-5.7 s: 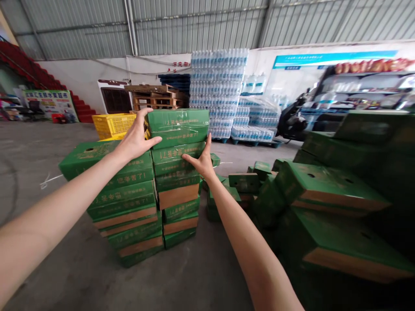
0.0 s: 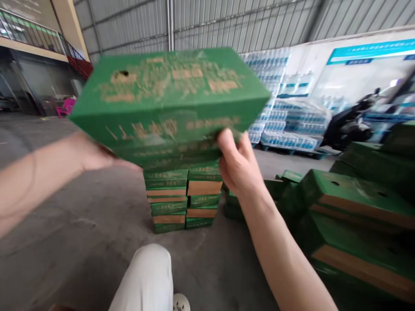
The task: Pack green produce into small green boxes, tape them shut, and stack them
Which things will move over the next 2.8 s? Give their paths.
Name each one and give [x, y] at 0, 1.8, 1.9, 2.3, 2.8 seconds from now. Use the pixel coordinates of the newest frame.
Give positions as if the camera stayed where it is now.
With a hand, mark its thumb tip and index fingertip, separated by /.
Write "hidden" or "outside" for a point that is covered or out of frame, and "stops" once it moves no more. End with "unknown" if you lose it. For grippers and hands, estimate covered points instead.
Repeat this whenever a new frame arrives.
green cardboard box: [172, 104] [165, 103] stops
right hand: [223, 129]/[219, 113] [195, 132]/[203, 123] [202, 139]/[210, 129] [200, 148]/[207, 135] [203, 168]/[211, 153]

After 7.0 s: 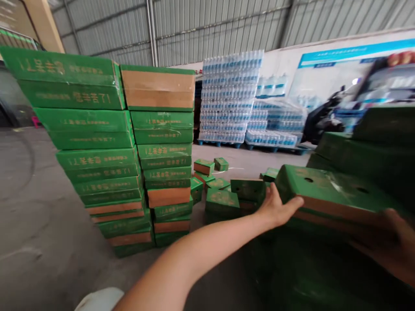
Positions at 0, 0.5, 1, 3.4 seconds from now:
green cardboard box: [337, 200] [335, 173] outside hidden
left hand: [309, 203]/[275, 183] [334, 228]/[284, 162] outside unknown

